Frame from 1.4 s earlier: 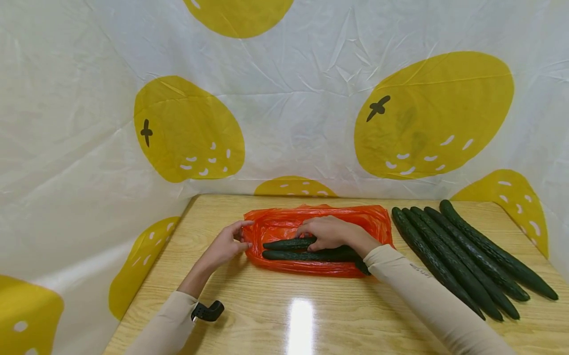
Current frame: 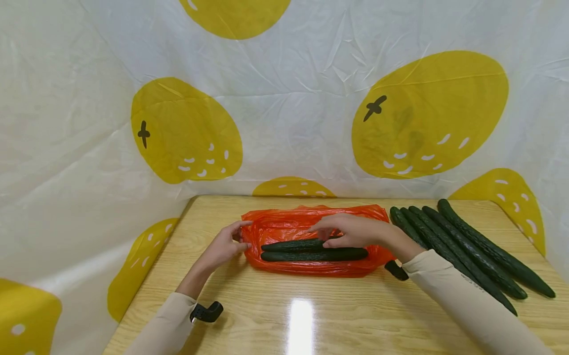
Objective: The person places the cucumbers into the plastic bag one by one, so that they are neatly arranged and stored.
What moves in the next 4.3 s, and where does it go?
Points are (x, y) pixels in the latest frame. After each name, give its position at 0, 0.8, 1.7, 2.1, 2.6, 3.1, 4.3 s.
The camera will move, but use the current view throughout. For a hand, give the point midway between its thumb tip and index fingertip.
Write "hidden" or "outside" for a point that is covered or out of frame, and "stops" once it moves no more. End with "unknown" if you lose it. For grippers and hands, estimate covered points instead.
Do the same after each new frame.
right hand: (322, 242) (357, 240) (397, 237) (413, 235) (436, 229) (452, 224) (481, 231)

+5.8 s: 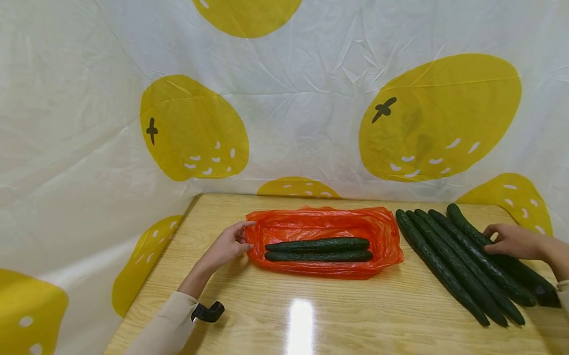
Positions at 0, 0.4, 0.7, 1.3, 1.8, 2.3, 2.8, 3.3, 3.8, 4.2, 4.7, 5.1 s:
curved dark green cucumber: hidden hidden (494, 246) (469, 237) (450, 228) (430, 222) (411, 221) (394, 220) (375, 221) (363, 222) (349, 224) (337, 227)

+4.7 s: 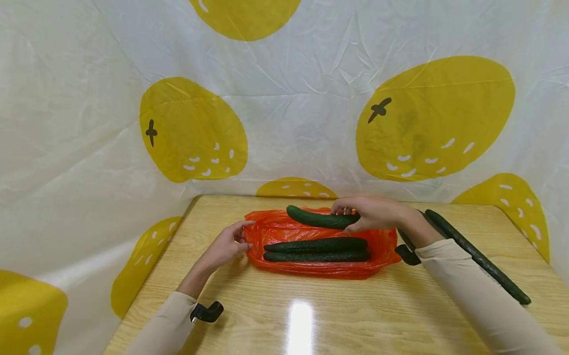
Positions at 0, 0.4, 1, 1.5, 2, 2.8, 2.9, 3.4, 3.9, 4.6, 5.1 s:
curved dark green cucumber: (346, 222) (333, 225) (325, 230) (319, 232) stops
right hand: (343, 226) (332, 229) (323, 234) (318, 237) (316, 236) (316, 234) (315, 234) (319, 234) (318, 233) (328, 228) (349, 226)

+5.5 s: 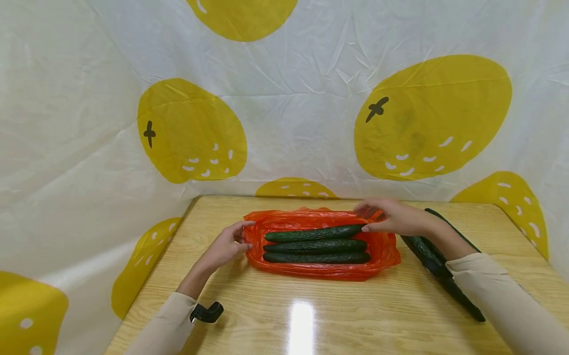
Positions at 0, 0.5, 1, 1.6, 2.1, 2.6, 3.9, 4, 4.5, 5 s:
right hand: (364, 222) (392, 218) (419, 217) (444, 220) (459, 226) unknown

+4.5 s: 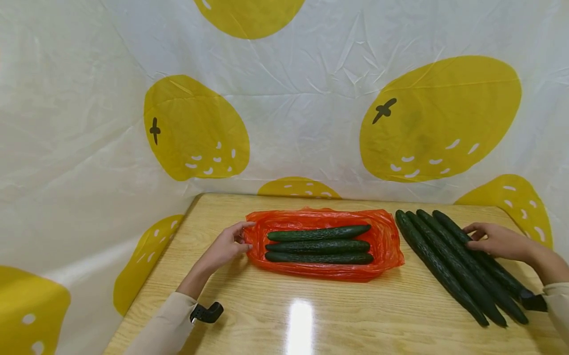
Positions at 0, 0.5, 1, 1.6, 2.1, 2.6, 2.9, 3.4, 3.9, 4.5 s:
long dark green cucumber: (485, 256) (485, 257) (484, 252) (471, 245) (457, 237) (437, 231) (424, 228) (406, 225) (387, 224) (364, 224)
right hand: (473, 239) (477, 242) (475, 239) (460, 232) (445, 226) (426, 224) (414, 224) (396, 223) (378, 224) (356, 226)

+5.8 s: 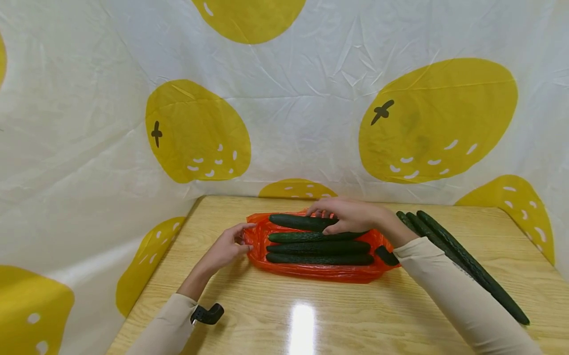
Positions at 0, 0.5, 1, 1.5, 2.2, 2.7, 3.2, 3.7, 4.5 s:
right hand: (318, 226) (316, 227) (314, 226) (316, 224) (316, 226) (320, 225) (331, 225) (345, 222) (364, 231)

